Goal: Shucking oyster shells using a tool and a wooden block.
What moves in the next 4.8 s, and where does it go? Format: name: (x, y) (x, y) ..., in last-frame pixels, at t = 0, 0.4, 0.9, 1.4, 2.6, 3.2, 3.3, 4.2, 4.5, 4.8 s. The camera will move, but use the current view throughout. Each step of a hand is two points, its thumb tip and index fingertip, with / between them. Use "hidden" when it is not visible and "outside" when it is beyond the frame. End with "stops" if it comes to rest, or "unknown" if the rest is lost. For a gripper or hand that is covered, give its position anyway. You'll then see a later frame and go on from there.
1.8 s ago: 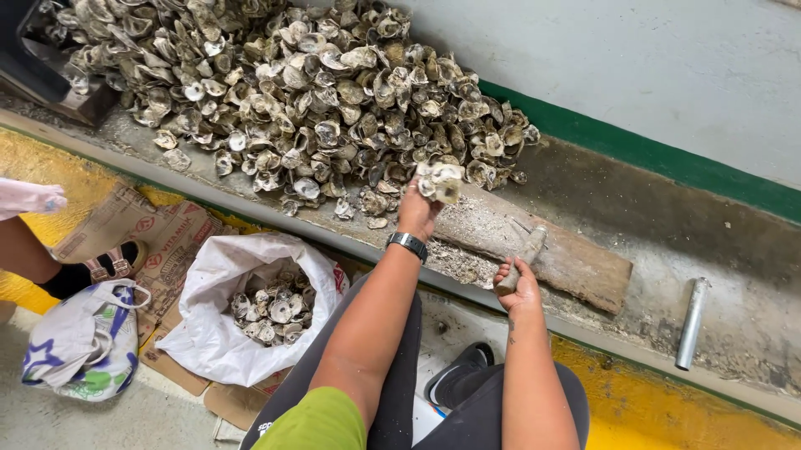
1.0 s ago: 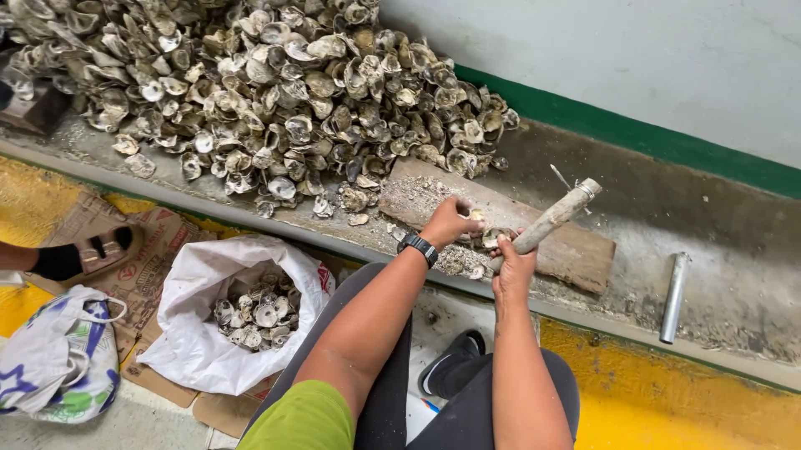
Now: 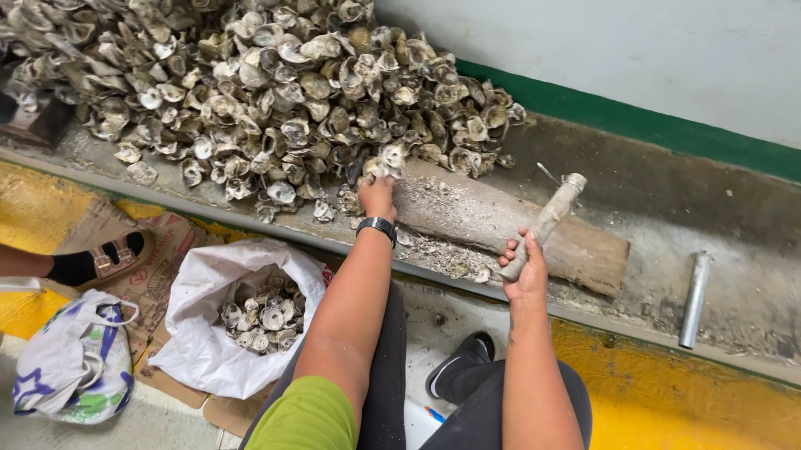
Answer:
wooden stick tool with nail: (544, 226) (542, 227) (552, 231) (550, 230) (548, 223) (548, 213) (533, 215) (474, 234) (549, 234) (486, 216)
dark-centred oyster shell: hidden hidden hidden (268, 78) (496, 237) (490, 230) (470, 222) (441, 209) stops
left hand: (384, 174)/(381, 171) (361, 148)/(350, 139) (288, 66)/(285, 34) (279, 88)/(250, 69) (481, 232)/(484, 225) (472, 220)/(474, 225) (460, 213)/(460, 218) (427, 207)/(420, 203) stops
right hand: (531, 236)/(522, 233) (532, 234)/(521, 231) (546, 235)/(534, 231) (546, 232)/(532, 229) (532, 236)/(527, 231) (507, 245)/(522, 231) (504, 246)/(514, 236) (470, 260)/(486, 253) (495, 245)/(511, 242) (476, 251)/(488, 247)

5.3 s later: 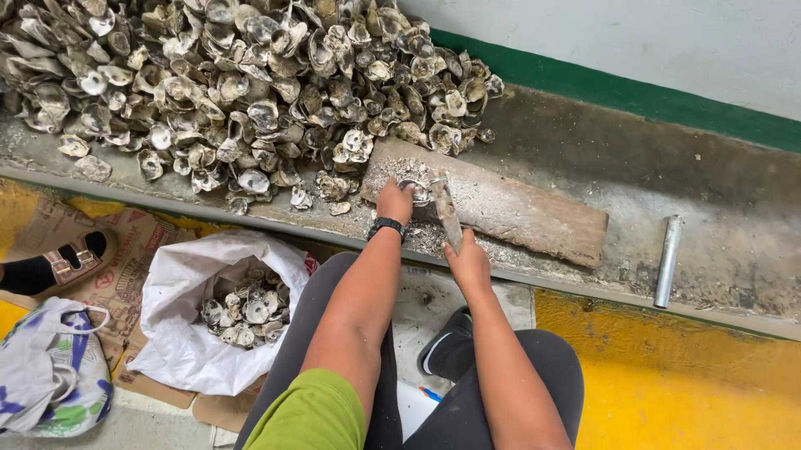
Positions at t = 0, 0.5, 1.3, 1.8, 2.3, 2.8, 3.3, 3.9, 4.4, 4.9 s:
wooden stick tool with nail: (447, 215) (460, 227) (473, 212) (480, 205) (467, 208) (494, 207) (538, 220) (544, 243) (513, 232) (495, 229)
dark-centred oyster shell: (418, 193) (421, 193) (396, 175) (421, 190) (431, 181) (346, 184) (406, 192) (489, 203) (459, 206) (462, 207)
left hand: (407, 188)/(397, 185) (416, 185)/(404, 180) (381, 157)/(394, 156) (428, 162)/(440, 179) (431, 157)/(434, 161) (338, 162)/(346, 168) (235, 293)/(227, 307) (477, 185)/(486, 194) (460, 199)/(452, 197) (452, 203)/(454, 190)
right hand: (446, 246)/(464, 239) (453, 235)/(453, 239) (462, 236)/(462, 226) (468, 229)/(470, 217) (465, 225)/(453, 221) (490, 215)/(474, 215) (538, 230)/(520, 224) (528, 253)/(524, 246) (502, 262)/(515, 246) (490, 258)/(507, 247)

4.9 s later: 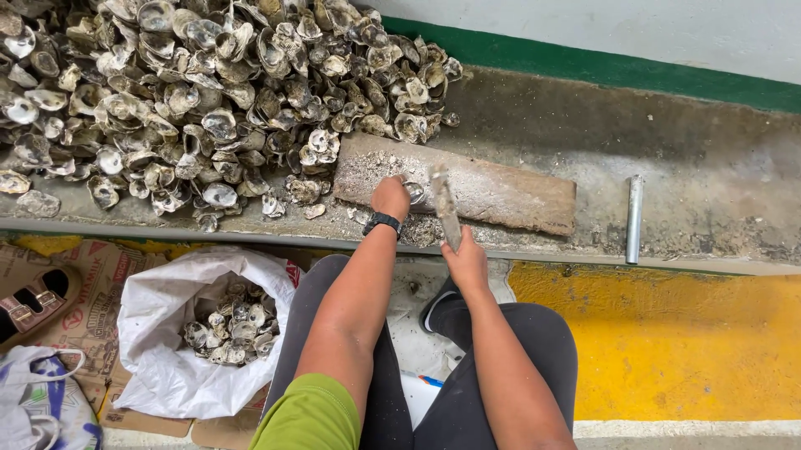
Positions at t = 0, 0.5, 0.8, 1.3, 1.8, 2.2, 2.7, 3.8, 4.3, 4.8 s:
wooden stick tool with nail: (446, 210) (440, 207) (439, 208) (528, 209) (511, 190) (508, 185) (520, 192) (520, 202) (517, 200) (472, 188)
dark-centred oyster shell: (413, 193) (413, 181) (411, 186) (427, 174) (427, 160) (414, 160) (254, 260) hidden hidden hidden
small round oyster shell: hidden hidden hidden hidden hidden hidden hidden (191, 110) (190, 89) (399, 160)
left hand: (401, 190)/(403, 176) (407, 181)/(403, 178) (404, 183)/(400, 179) (419, 174)/(414, 162) (431, 173)/(422, 153) (418, 168)/(418, 165) (259, 260)/(248, 254) (199, 124)/(194, 122) (212, 95)/(191, 86) (395, 165)/(394, 154)
right hand: (443, 240)/(460, 226) (449, 235)/(459, 227) (438, 245)/(453, 234) (484, 227)/(504, 214) (481, 215)/(495, 204) (475, 215)/(488, 206) (490, 211)/(499, 202) (499, 212)/(499, 205) (497, 210)/(499, 203) (458, 221)/(464, 210)

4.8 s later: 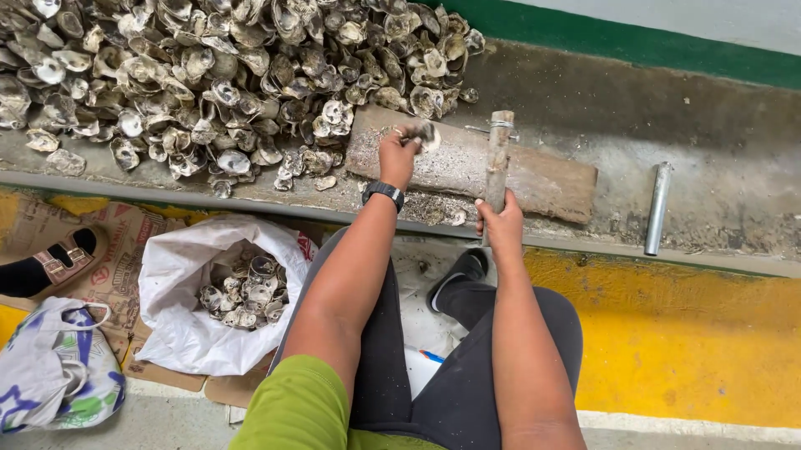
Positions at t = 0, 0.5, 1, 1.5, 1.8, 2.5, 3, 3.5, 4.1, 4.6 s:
wooden stick tool with nail: (497, 169) (462, 185) (454, 186) (463, 173) (470, 185) (513, 177) (503, 184) (516, 194) (573, 221) (502, 212)
small round oyster shell: (424, 136) (433, 157) (430, 159) (438, 144) (438, 143) (415, 127) (415, 131) (314, 190) hidden hidden
left hand: (420, 141)/(420, 129) (424, 158)/(425, 158) (423, 159)/(422, 158) (442, 149)/(441, 149) (434, 148)/(433, 137) (414, 131)/(413, 127) (420, 127)/(420, 126) (313, 192)/(314, 197) (271, 234)/(262, 239) (476, 194)/(463, 172)
right hand: (480, 201)/(487, 191) (462, 215)/(477, 198) (452, 214)/(469, 208) (455, 203)/(464, 195) (461, 197)/(461, 197) (495, 189)/(497, 185) (491, 191)/(490, 190) (509, 195)/(499, 197) (577, 228)/(556, 215) (491, 218)/(489, 220)

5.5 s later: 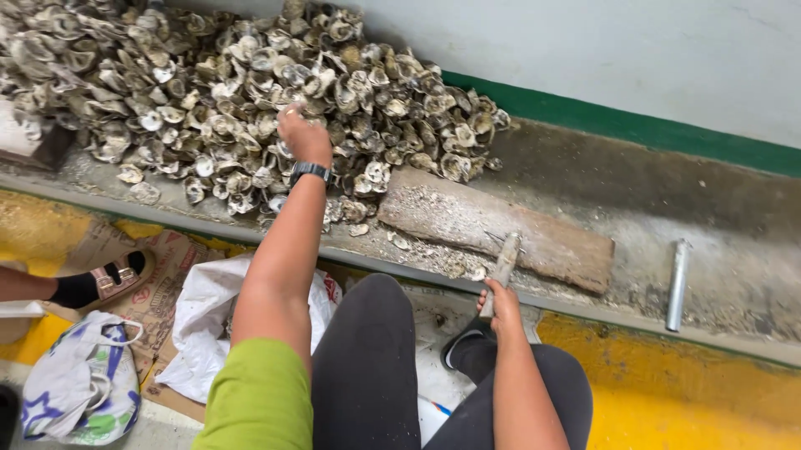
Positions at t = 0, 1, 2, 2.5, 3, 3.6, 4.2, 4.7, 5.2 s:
wooden stick tool with nail: (501, 273) (497, 275) (496, 275) (480, 251) (511, 245) (473, 268) (500, 248) (483, 247) (459, 244)
rough grey oyster shell: hidden (289, 73) (292, 99) (441, 233) (444, 233) (442, 233) (431, 216) (432, 206) (436, 227)
left hand: (322, 121)/(308, 107) (319, 88)/(309, 81) (296, 109)/(288, 102) (427, 225)/(424, 222) (435, 227)/(428, 221) (437, 227)/(433, 220) (423, 218)/(420, 210) (423, 214)/(423, 207) (428, 222)/(422, 217)
right hand: (488, 278)/(490, 281) (484, 276)/(485, 280) (484, 277)/(488, 279) (470, 279)/(483, 272) (479, 268)/(495, 264) (462, 283)/(469, 282) (481, 269)/(488, 262) (469, 269)/(475, 265) (456, 273)/(472, 258)

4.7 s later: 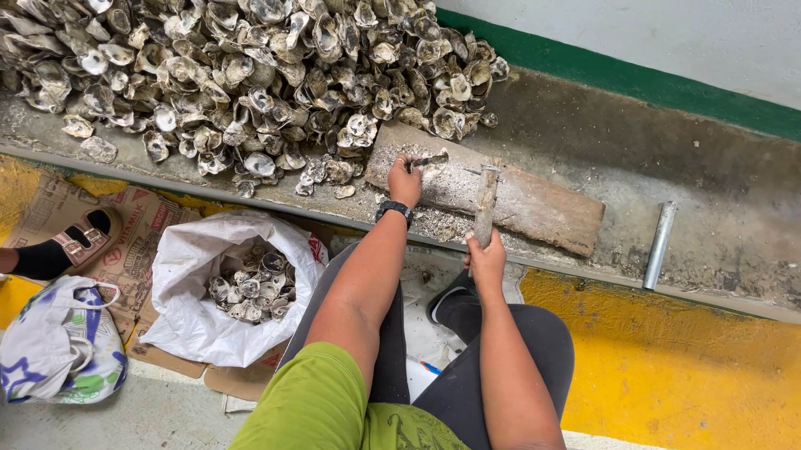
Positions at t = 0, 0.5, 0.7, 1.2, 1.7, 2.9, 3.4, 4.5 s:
wooden stick tool with nail: (484, 210) (458, 205) (512, 203) (467, 220) (477, 199) (472, 204) (464, 205) (476, 201)
rough grey oyster shell: (428, 160) (432, 184) (434, 183) (433, 189) (423, 166) (442, 177) stops
left hand: (418, 169)/(419, 160) (423, 177)/(417, 172) (425, 179)/(418, 173) (426, 181)/(419, 173) (421, 171)/(419, 165) (431, 180)/(429, 169) stops
right hand: (468, 233)/(474, 229) (454, 236)/(471, 220) (478, 231)/(498, 221) (456, 235)/(460, 237) (463, 226)/(470, 220) (460, 229)/(467, 223) (458, 235)/(476, 223) (464, 229)/(474, 223)

